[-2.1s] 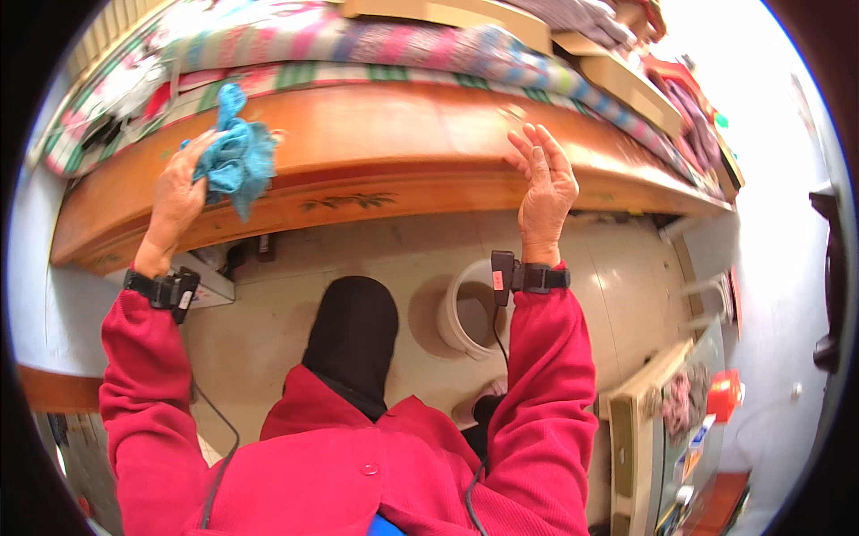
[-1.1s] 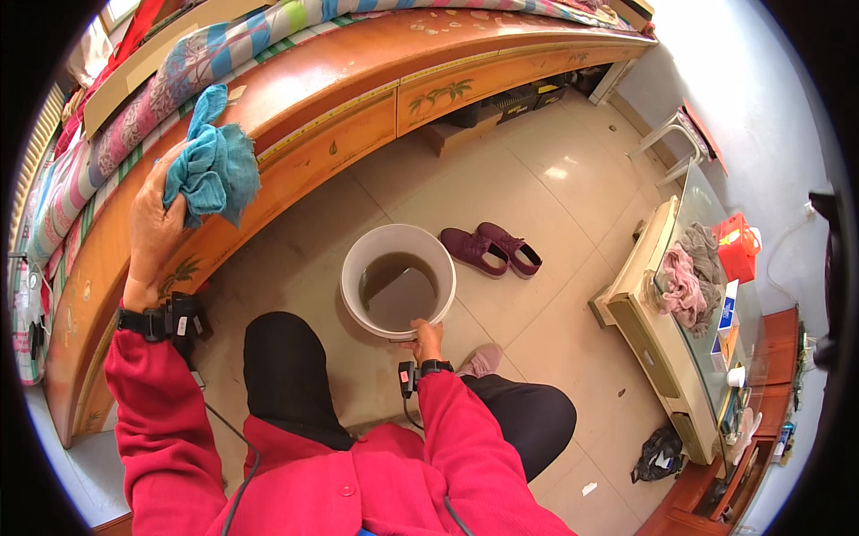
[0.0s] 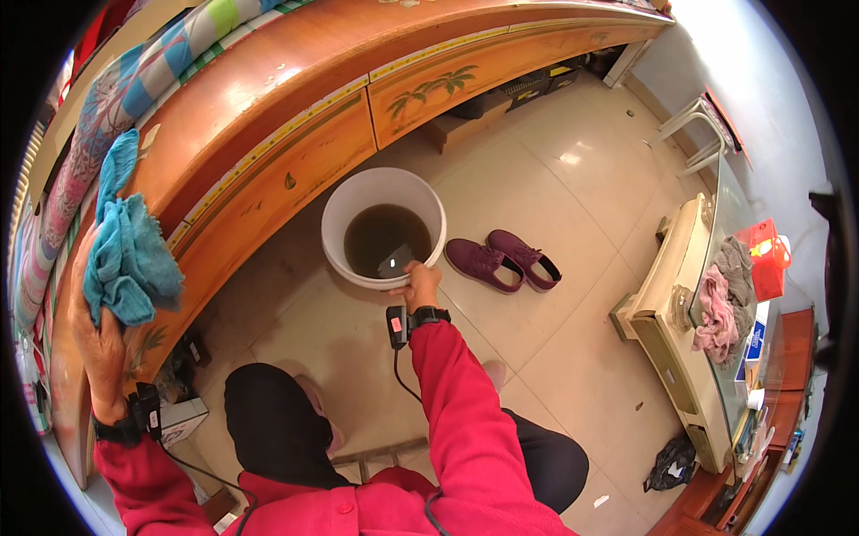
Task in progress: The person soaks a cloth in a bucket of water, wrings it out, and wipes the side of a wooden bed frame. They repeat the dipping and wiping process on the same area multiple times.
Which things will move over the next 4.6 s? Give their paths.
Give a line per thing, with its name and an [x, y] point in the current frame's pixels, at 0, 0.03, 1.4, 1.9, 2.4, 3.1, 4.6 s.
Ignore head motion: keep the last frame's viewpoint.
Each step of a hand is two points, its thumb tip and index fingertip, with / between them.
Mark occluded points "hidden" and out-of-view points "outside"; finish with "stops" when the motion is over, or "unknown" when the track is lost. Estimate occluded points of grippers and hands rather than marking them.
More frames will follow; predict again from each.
blue cloth: [129, 255] [129, 255] hidden hidden hidden [138, 232] [126, 208]
white plastic bucket: [384, 228] [387, 223] [513, 160] stops
pair of purple shoes: [503, 261] [503, 261] [503, 261] [513, 261] [466, 273] [392, 309] [392, 309]
right hand: [409, 264]/[413, 259] [412, 259]/[416, 255] [531, 188]/[524, 197] [509, 276]/[546, 258] [477, 298]/[478, 297] [533, 227]/[532, 214] [420, 469]/[405, 467]

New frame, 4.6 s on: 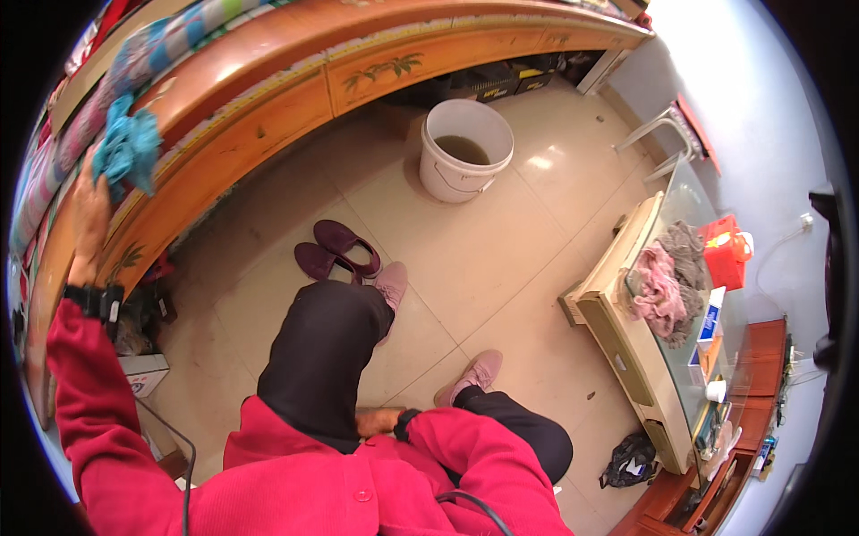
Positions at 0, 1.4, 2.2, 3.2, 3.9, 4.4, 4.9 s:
blue cloth: [129, 147] [137, 156] [434, 104] [726, 366] [728, 347] stops
gray rag: [689, 303] [689, 303] [689, 303] [689, 303] [689, 303] [667, 310] [733, 285]
left hand: [98, 175]/[97, 146] [110, 181]/[108, 149] [421, 84]/[461, 63] [584, 214]/[583, 212] [488, 170]/[490, 170] [463, 175]/[469, 177] [464, 174]/[472, 173]
right hand: [359, 431]/[346, 429] [455, 271]/[453, 263] [663, 300]/[681, 276] [715, 364]/[726, 365] [722, 336]/[737, 331] [676, 321]/[678, 294] [735, 311]/[750, 284]

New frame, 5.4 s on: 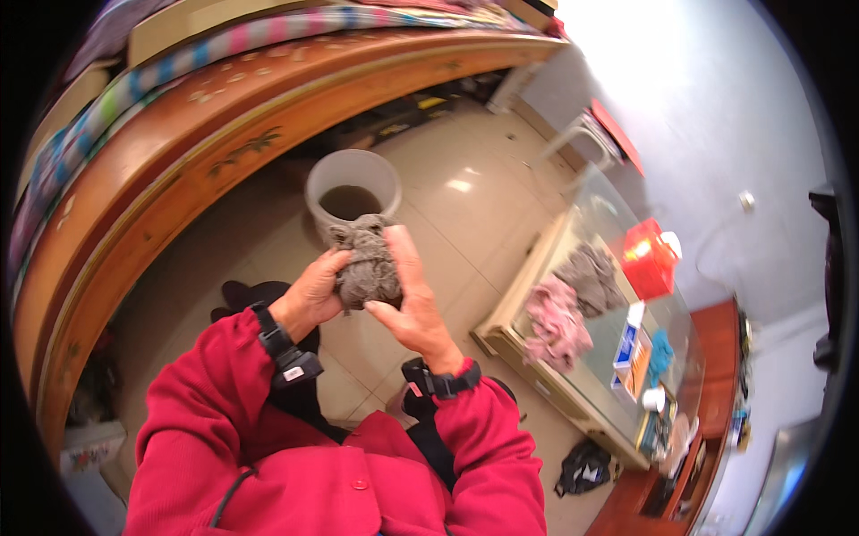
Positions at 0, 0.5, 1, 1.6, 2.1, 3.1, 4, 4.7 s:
white plastic bucket: [353, 196] [353, 196] [353, 196] [353, 196] [353, 196] [352, 195] [358, 260] [362, 276]
gray rag: [365, 263] [360, 249] [611, 323] [591, 360] stops
gray rag: [591, 279] [591, 279] [591, 279] [591, 279] [600, 277] [468, 278] [447, 292] [369, 300]
left hand: [357, 252]/[373, 239] [338, 272]/[353, 216] [282, 247]/[296, 232] [291, 250]/[301, 244] [291, 251]/[302, 247] [350, 242]/[356, 224] [360, 310]/[362, 308] [364, 340]/[370, 325]
right hand: [382, 293]/[405, 232] [366, 249]/[373, 225] [615, 329]/[630, 314] [585, 314]/[614, 286] [625, 282]/[629, 275] [500, 296]/[501, 280] [479, 297]/[473, 281] [385, 293]/[380, 292]

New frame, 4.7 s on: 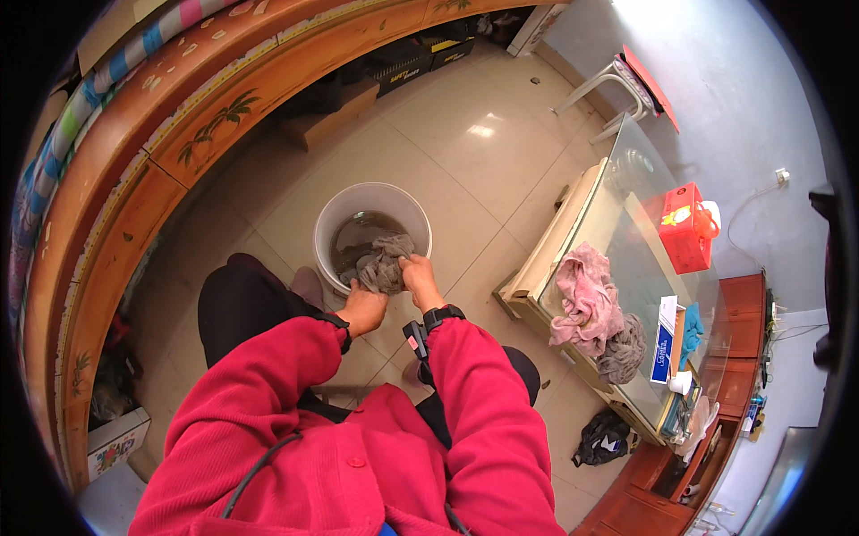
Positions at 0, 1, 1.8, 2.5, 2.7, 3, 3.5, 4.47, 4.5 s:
gray rag: [623, 348] [653, 362] [378, 253] [369, 254] [369, 262] [369, 249] [359, 234] [362, 242] [362, 242]
gray rag: [381, 265] [377, 246] hidden hidden hidden hidden hidden hidden hidden
left hand: [377, 307]/[383, 290] [368, 287]/[370, 275] [358, 235]/[370, 238] [351, 250]/[341, 253] [353, 258]/[348, 260] [355, 249]/[360, 262] [356, 240]/[367, 238] stops
right hand: [398, 257]/[393, 255] [650, 375]/[667, 365] [402, 242]/[410, 241] [383, 238]/[390, 239] [374, 256]/[385, 254] [376, 251]/[374, 251] [360, 244]/[366, 241] [366, 260]/[373, 254] [364, 258]/[371, 253]

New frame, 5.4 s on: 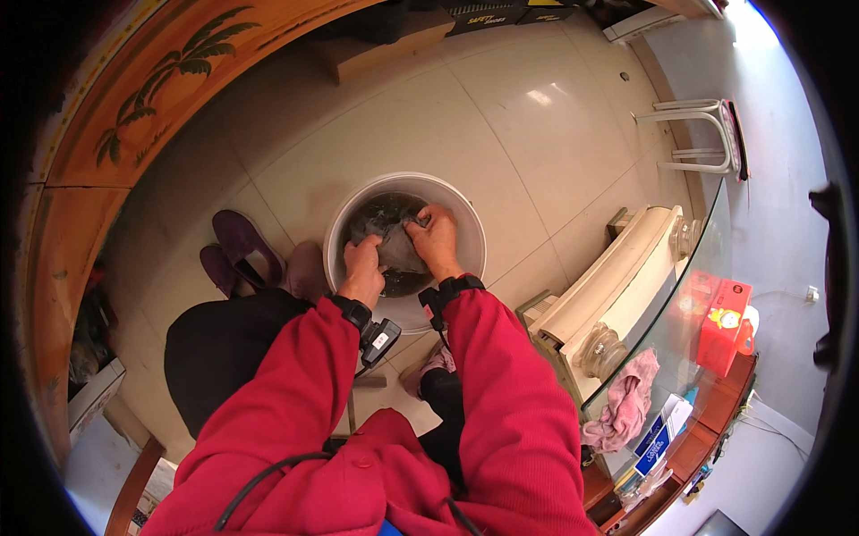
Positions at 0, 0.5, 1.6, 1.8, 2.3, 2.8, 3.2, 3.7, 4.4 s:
gray rag: [399, 245] [396, 251] [407, 256] [397, 246] [400, 252] [403, 242] [412, 253] [421, 253] [423, 246]
left hand: [378, 239]/[374, 234] [375, 236]/[379, 250] [395, 237]/[408, 232] [389, 235]/[401, 232] [374, 232]/[385, 246] [399, 229]/[416, 233] [399, 232]/[413, 230] [411, 246]/[422, 242] [396, 272]/[407, 261]
right hand: [406, 225]/[422, 215] [400, 250]/[403, 238] [402, 252]/[411, 243] [396, 242]/[406, 242] [406, 244]/[407, 236] [403, 268]/[407, 257] [422, 244]/[429, 236] [421, 230]/[431, 220] [434, 216]/[433, 213]

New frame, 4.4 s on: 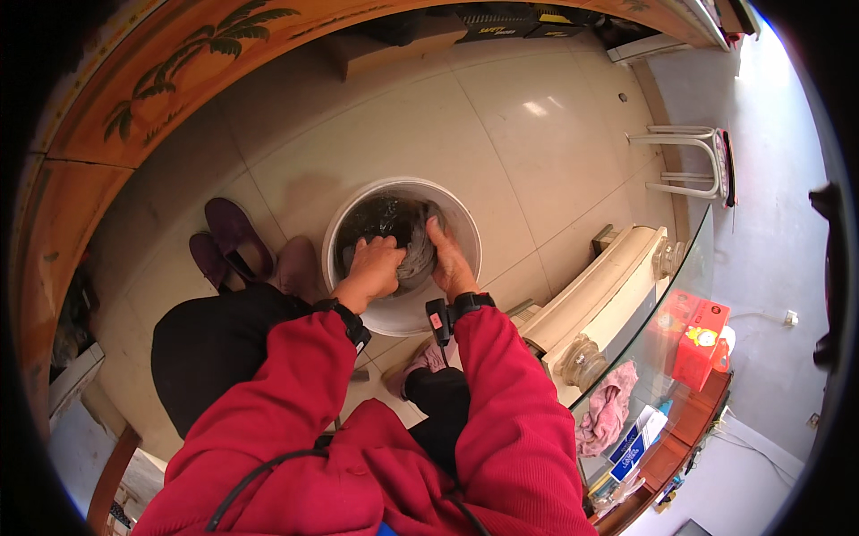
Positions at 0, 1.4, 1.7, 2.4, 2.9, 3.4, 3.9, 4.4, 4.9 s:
gray rag: [416, 249] [399, 253] [392, 248] [394, 252] [397, 245] [388, 252] [386, 254] [398, 258] [402, 250]
left hand: [389, 274]/[399, 263] [384, 226]/[393, 228] [378, 229]/[388, 230] [375, 229]/[399, 234] [389, 244]/[402, 241] [380, 224]/[398, 227] [373, 246]/[375, 250] [387, 233]/[403, 236] [390, 239]/[401, 235]
right hand: [430, 222]/[428, 218] [400, 262]/[406, 245] [399, 235]/[414, 227] [395, 254]/[393, 233] [398, 230]/[415, 219] [379, 253]/[388, 244] [402, 240]/[412, 228] [399, 275]/[397, 254] [405, 228]/[417, 228]

